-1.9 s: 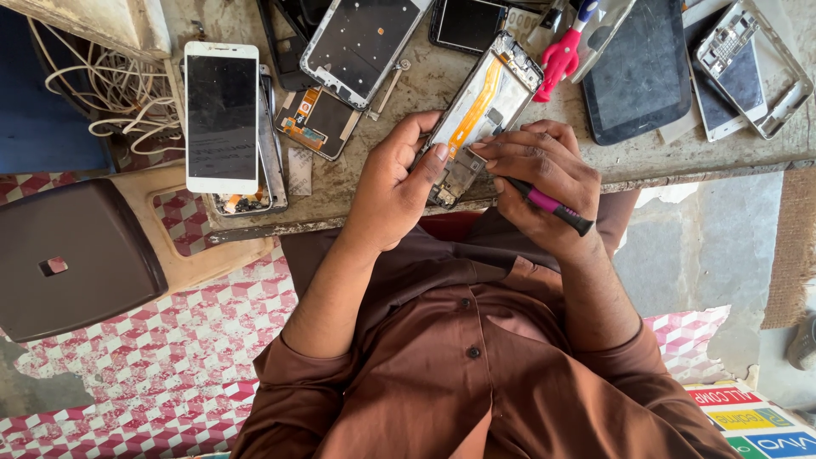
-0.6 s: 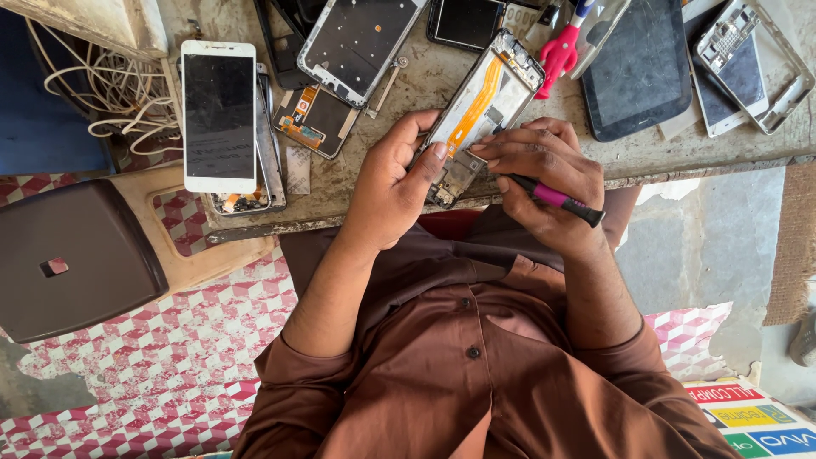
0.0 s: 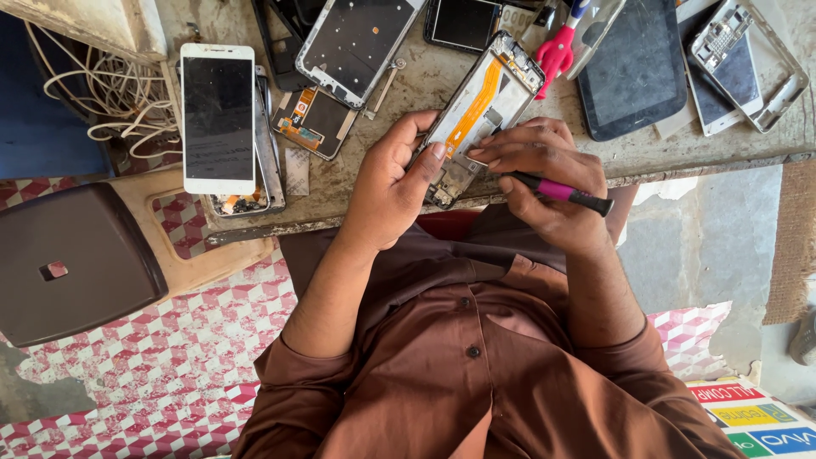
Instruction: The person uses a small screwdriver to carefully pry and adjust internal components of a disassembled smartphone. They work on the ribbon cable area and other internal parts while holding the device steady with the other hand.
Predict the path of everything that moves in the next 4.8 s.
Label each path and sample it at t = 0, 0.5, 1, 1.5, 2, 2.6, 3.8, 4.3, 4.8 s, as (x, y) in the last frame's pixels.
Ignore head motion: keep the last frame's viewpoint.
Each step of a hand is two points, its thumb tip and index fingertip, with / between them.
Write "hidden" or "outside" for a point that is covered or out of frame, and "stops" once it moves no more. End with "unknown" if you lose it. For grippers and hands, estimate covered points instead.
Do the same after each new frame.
disassembled smartphone with orange ribbon cable: (478, 119) (477, 118) (479, 118) (477, 117) (479, 118) (464, 138) stops
small magenta and black screwdriver: (547, 186) (540, 190) (548, 185) (539, 191) (546, 187) (582, 166) (591, 181) (624, 187) (623, 149)
left hand: (445, 145)/(452, 117) (445, 147)/(453, 118) (445, 147)/(453, 118) (446, 147)/(453, 118) (446, 148)/(454, 120) (458, 161)/(442, 117) (456, 197)/(452, 191) (146, 257)/(149, 271) (241, 172)/(235, 170)
right hand: (498, 181)/(500, 169) (493, 177)/(495, 170) (496, 181)/(498, 172) (493, 177)/(494, 172) (500, 178)/(503, 172) (537, 161)/(547, 141) (551, 186)/(551, 169) (610, 177)/(584, 165) (611, 168)/(568, 139)

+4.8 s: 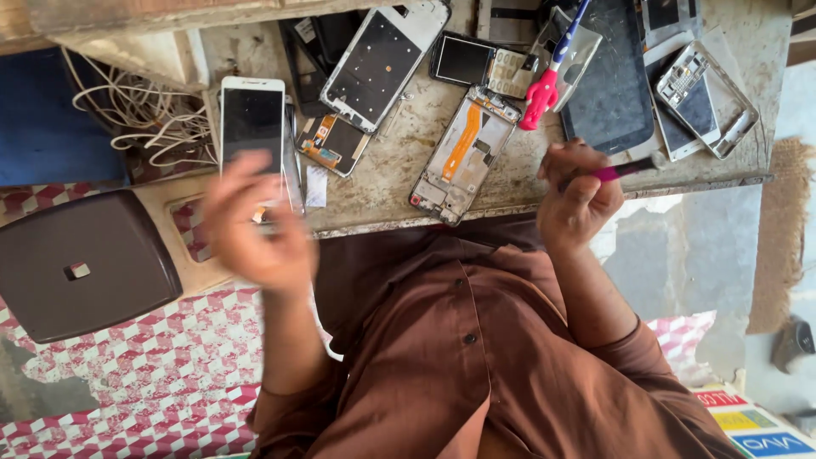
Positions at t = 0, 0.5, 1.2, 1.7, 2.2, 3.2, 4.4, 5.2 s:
disassembled smartphone with orange ribbon cable: (464, 156) (479, 156) (471, 177) (473, 174) (469, 172) (464, 169) (466, 176) (469, 174)
small magenta and black screwdriver: (604, 173) (563, 176) (537, 191) (527, 175) (529, 178) (534, 193) (543, 176) (539, 177)
left hand: (276, 192)/(271, 191) (472, 158)/(445, 117) (450, 165)/(446, 136) (452, 151)/(454, 120) (449, 149)/(452, 117) (450, 157)/(452, 130) (460, 153)/(456, 127) (459, 156)/(459, 125)
right hand: (593, 191)/(558, 161) (532, 157)/(532, 146) (498, 179)/(503, 164) (493, 162)/(494, 150) (494, 164)/(495, 153) (498, 172)/(501, 164) (507, 166)/(511, 154) (501, 162)/(501, 154)

